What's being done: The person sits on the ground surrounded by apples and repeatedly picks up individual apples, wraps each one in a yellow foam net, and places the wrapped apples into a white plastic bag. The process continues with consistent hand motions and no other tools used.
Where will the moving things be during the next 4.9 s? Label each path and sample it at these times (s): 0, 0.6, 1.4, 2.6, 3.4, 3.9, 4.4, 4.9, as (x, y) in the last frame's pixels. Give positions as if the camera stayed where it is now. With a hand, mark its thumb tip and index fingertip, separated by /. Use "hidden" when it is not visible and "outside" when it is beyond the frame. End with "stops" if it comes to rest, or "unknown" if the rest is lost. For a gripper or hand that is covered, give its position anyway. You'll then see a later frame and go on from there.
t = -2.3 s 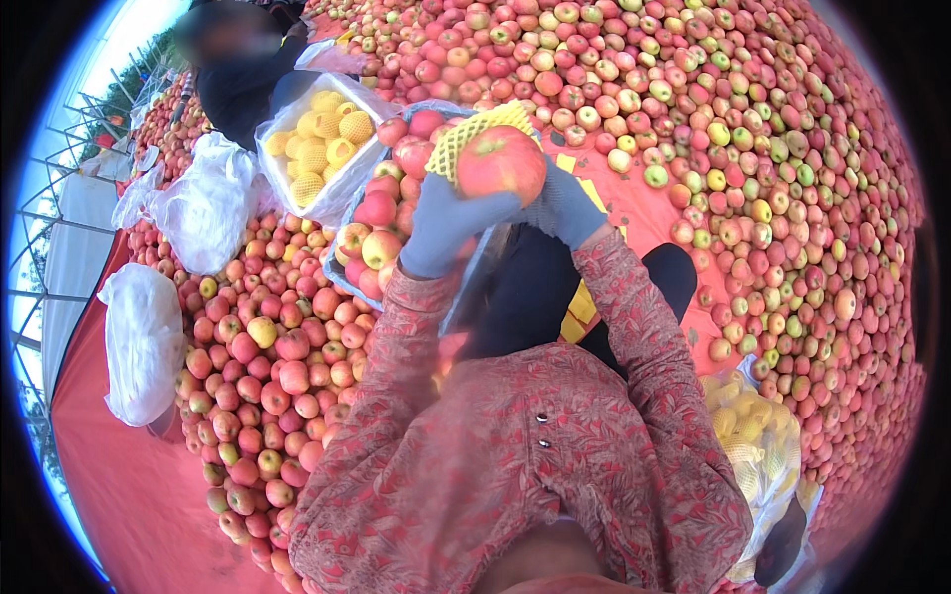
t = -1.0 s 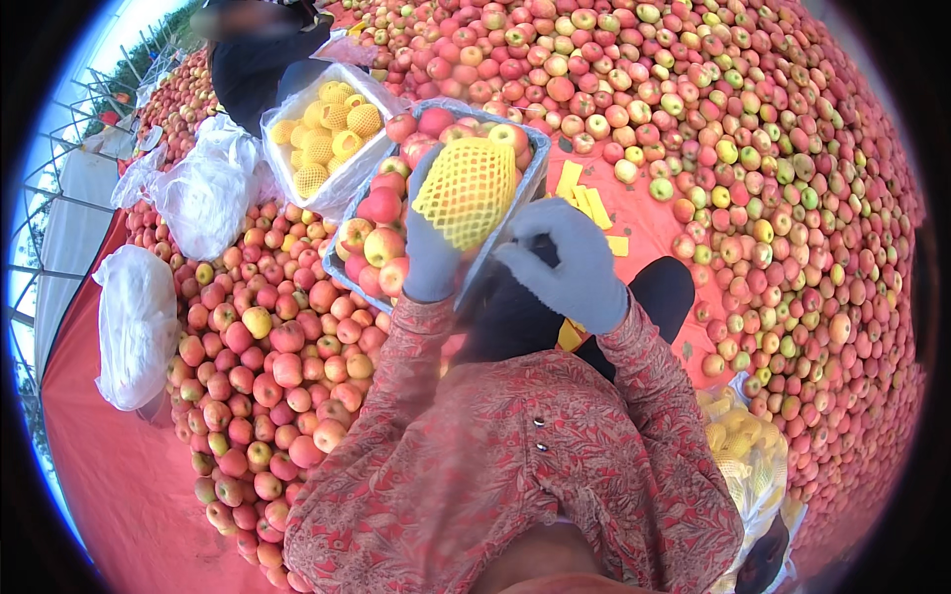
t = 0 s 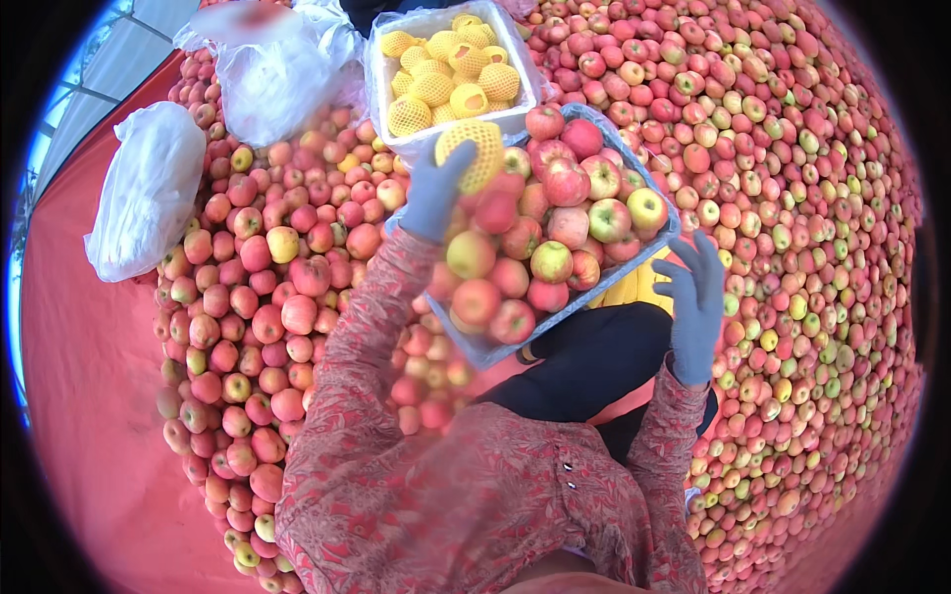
large red apple: (470, 154) (355, 85) hidden hidden hidden hidden hidden hidden
yellow foam net: (470, 153) (355, 85) hidden hidden hidden hidden hidden hidden
yellow foam net: hidden hidden (696, 299) (624, 349) (491, 264) (582, 252) (679, 313) (659, 360)
large red apple: (565, 183) (565, 183) (565, 183) (565, 183) (566, 178) (624, 271) (631, 338) (617, 361)
left hand: (467, 143)/(464, 130) (362, 90)/(343, 87) (709, 291)/(736, 279) (604, 325)/(610, 289) (509, 287)/(504, 256) (640, 322)/(617, 261) (593, 358)/(617, 305) (574, 355)/(608, 309)
right hand: (683, 273)/(697, 238) (655, 336)/(661, 338) (696, 318)/(693, 314) (609, 331)/(620, 321) (557, 195)/(574, 155) (658, 278)/(647, 241) (592, 350)/(624, 283) (686, 363)/(686, 298)

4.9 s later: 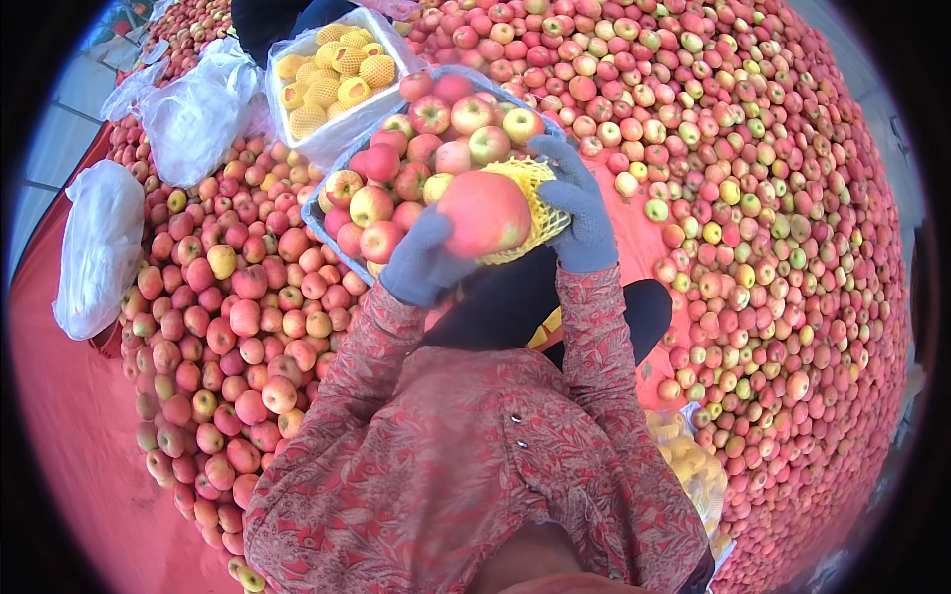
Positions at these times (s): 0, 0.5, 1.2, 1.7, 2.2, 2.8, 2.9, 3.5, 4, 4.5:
yellow foam net: (532, 205) (487, 176) (493, 165) (508, 163) (430, 134) (402, 134) (398, 131) (316, 81) hidden hidden
large red apple: (484, 214) (473, 177) (491, 165) (508, 161) (427, 133) (400, 132) (396, 128) (318, 80) hidden hidden
yellow foam net: hidden hidden hidden hidden hidden hidden hidden (564, 200) (557, 229) (610, 207)
left hand: (439, 218)/(475, 186) (491, 217)/(455, 137) (511, 204)/(473, 126) (501, 206)/(468, 124) (401, 134)/(424, 116) (365, 131)/(407, 117) (361, 123)/(398, 113) (319, 74)/(291, 79) (364, 95)/(365, 80) (612, 200)/(624, 178)
right hand: (550, 188)/(532, 142) (490, 290)/(477, 270) (534, 209)/(528, 188) (487, 200)/(545, 130) (470, 145)/(489, 111) (401, 156)/(430, 115) (399, 154)/(423, 113) (596, 224)/(606, 220) (561, 244)/(569, 247) (617, 239)/(628, 246)

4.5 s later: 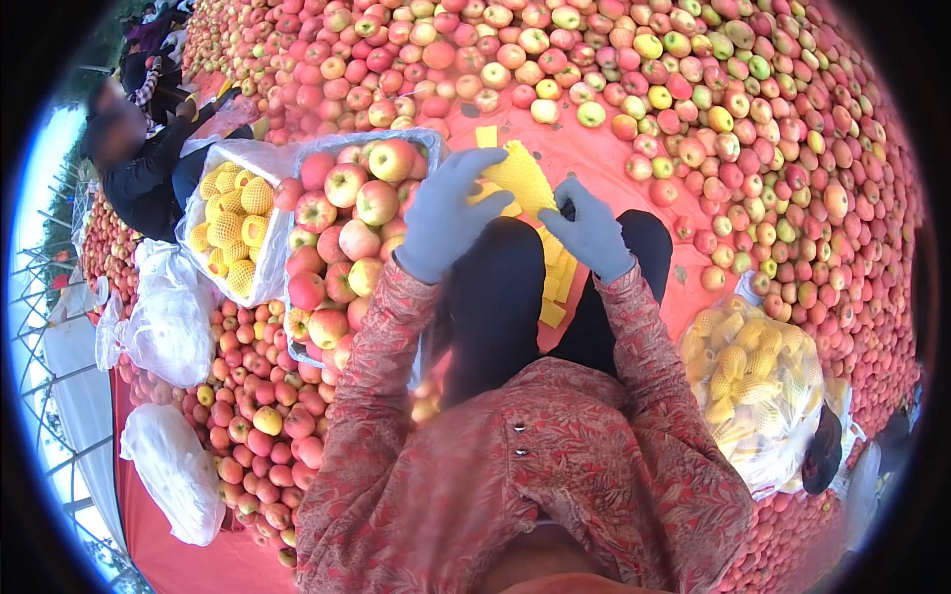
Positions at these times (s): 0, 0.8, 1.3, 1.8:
yellow foam net: (523, 178) (561, 299) (423, 315) (335, 381)
left hand: (502, 196)/(497, 162) (511, 303)/(536, 305) (357, 368)/(371, 304) (328, 402)/(320, 386)
right hand: (546, 215)/(564, 210) (525, 304)/(521, 282) (376, 308)/(375, 300) (321, 299)/(295, 276)

